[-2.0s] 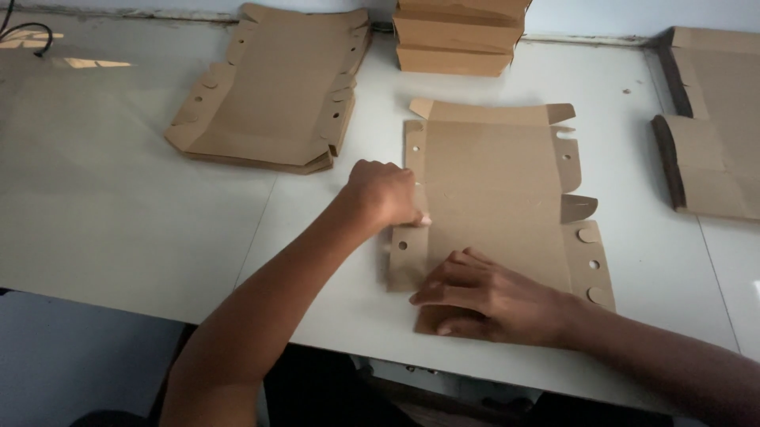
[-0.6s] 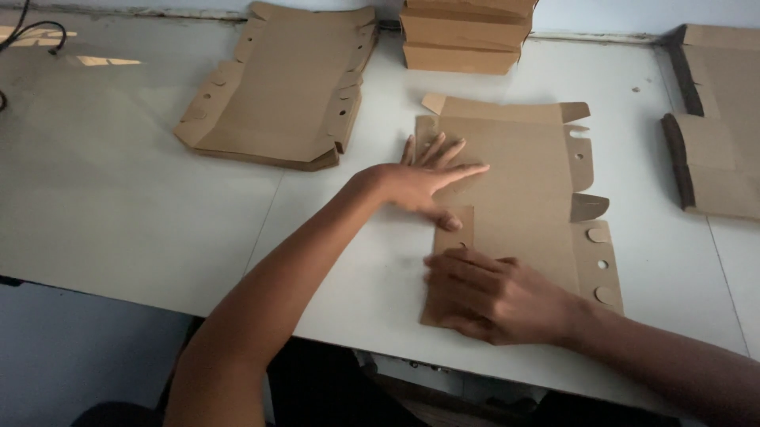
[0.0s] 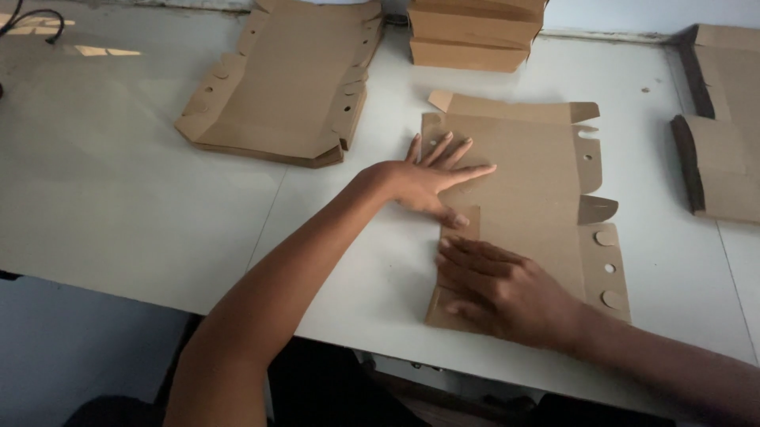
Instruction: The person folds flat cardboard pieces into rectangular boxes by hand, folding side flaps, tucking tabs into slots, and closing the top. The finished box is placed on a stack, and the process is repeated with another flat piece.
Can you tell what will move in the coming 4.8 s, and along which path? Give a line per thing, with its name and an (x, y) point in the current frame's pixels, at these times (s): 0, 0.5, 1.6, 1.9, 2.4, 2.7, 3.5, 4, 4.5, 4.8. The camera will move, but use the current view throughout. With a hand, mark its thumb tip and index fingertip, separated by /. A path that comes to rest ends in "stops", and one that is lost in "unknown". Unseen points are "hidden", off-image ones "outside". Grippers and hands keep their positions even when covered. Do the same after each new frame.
brown die-cut cardboard box blank: (514, 219) (513, 218) (511, 218) (511, 219) (512, 214) (510, 213) (506, 232) stops
left hand: (473, 231)/(493, 169) (469, 216)/(492, 171) (447, 196)/(445, 174) (463, 197)/(449, 165) (462, 183)/(471, 137) (452, 160)/(429, 101) (437, 147)/(414, 120) (458, 147)/(451, 145) (467, 179)/(479, 138) (471, 157)/(470, 79)
right hand: (444, 309)/(437, 267) (465, 259)/(456, 234) (456, 279)/(450, 237) (454, 278)/(466, 261) (459, 279)/(444, 214) (459, 275)/(449, 206) (459, 300)/(440, 231) stops

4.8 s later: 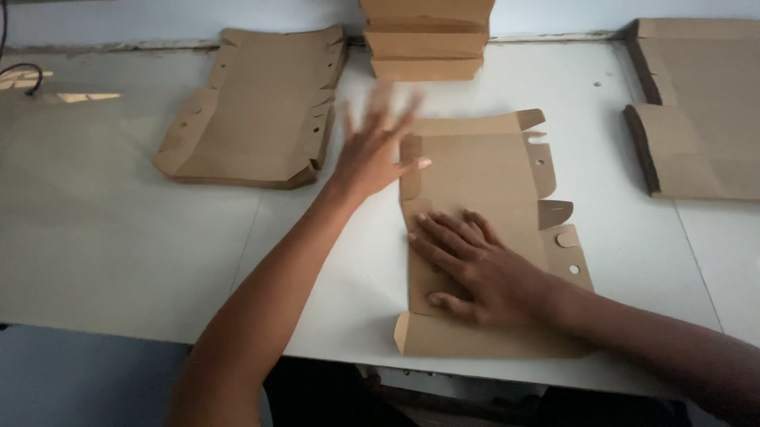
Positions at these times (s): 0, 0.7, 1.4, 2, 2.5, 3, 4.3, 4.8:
left hand: (434, 163)/(424, 91) (435, 157)/(417, 126) (479, 141)/(469, 110) (500, 167)/(514, 131) (507, 167)/(511, 135) (501, 162)/(507, 142) (506, 168)/(509, 144) (508, 164)/(508, 141)
right hand: (431, 301)/(408, 237) (432, 305)/(407, 243) (542, 130)/(559, 97) (534, 140)/(513, 129) (529, 152)/(521, 143) (535, 134)/(542, 117) (512, 167)/(499, 151) (543, 224)/(525, 205)

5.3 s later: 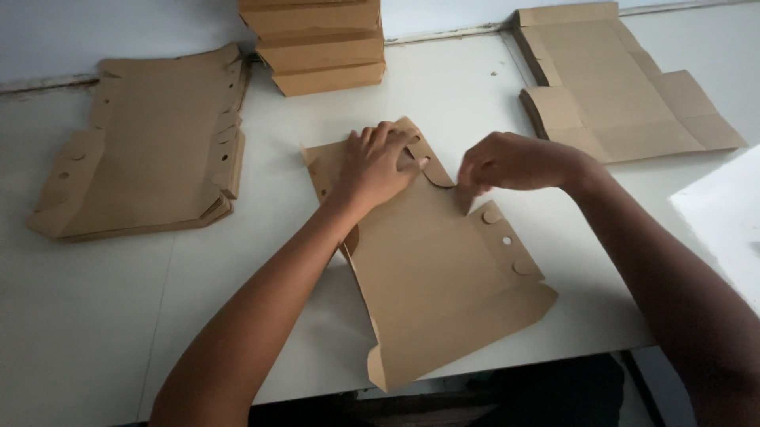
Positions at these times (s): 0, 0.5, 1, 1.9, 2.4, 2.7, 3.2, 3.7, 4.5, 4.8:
brown die-cut cardboard box blank: (413, 240) (410, 239) (408, 239) (398, 236) (399, 235) (399, 239) (396, 238) (399, 233) (397, 230) (406, 235)
left hand: (426, 160)/(419, 138) (447, 202)/(452, 172) (444, 205)/(453, 169) (432, 206)/(454, 176) (443, 216)/(454, 185) (442, 221)/(458, 184) (444, 222)/(462, 182) (450, 220)/(464, 183) (355, 170)/(336, 185) (388, 376)/(380, 367)
right hand: (474, 181)/(454, 181) (453, 200)/(486, 196) (474, 224)/(485, 217) (443, 239)/(441, 221) (456, 224)/(481, 224) (489, 272)/(498, 252) (512, 283)/(505, 290) (510, 277)/(526, 275) (520, 302)/(535, 291) (523, 303)/(524, 303)

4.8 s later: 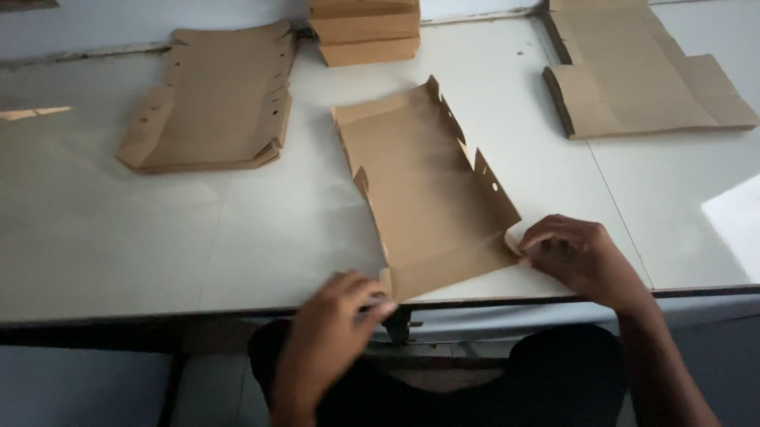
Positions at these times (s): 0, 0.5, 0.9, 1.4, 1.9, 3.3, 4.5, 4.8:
brown die-cut cardboard box blank: (418, 190) (417, 190) (410, 165) (413, 149) (406, 152) (389, 165) (373, 147) (370, 143)
left hand: (391, 305)/(385, 300) (398, 278)/(378, 256) (374, 213)/(360, 202) (366, 204)/(368, 215) (356, 212)/(359, 237) (375, 233)/(368, 258) (452, 215)/(469, 197) (431, 197)/(438, 190)
right hand: (523, 257)/(524, 256) (507, 239)/(513, 210) (448, 219)/(450, 187) (391, 229)/(360, 208) (391, 229)/(363, 217) (384, 253)/(369, 239) (440, 180)/(456, 200) (446, 170)/(456, 195)

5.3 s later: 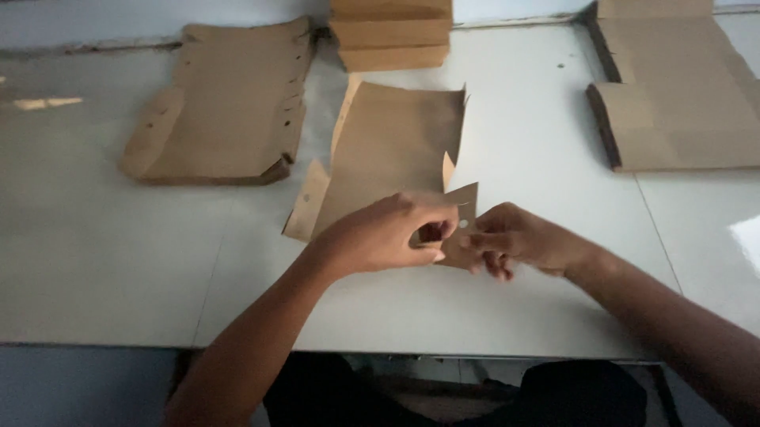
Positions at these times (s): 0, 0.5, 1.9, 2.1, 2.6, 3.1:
brown die-cut cardboard box blank: (387, 172) (385, 165) (412, 164) (430, 159) (453, 148) (484, 133)
left hand: (441, 253)/(450, 238) (432, 233)/(454, 224) (363, 142)/(340, 132) (389, 153)/(339, 181) (403, 175)/(401, 137) (403, 156)/(401, 138)
right hand: (464, 245)/(469, 263) (452, 229)/(455, 246) (500, 195)/(498, 156) (519, 171)/(523, 146) (402, 144)/(393, 122) (419, 154)/(423, 140)

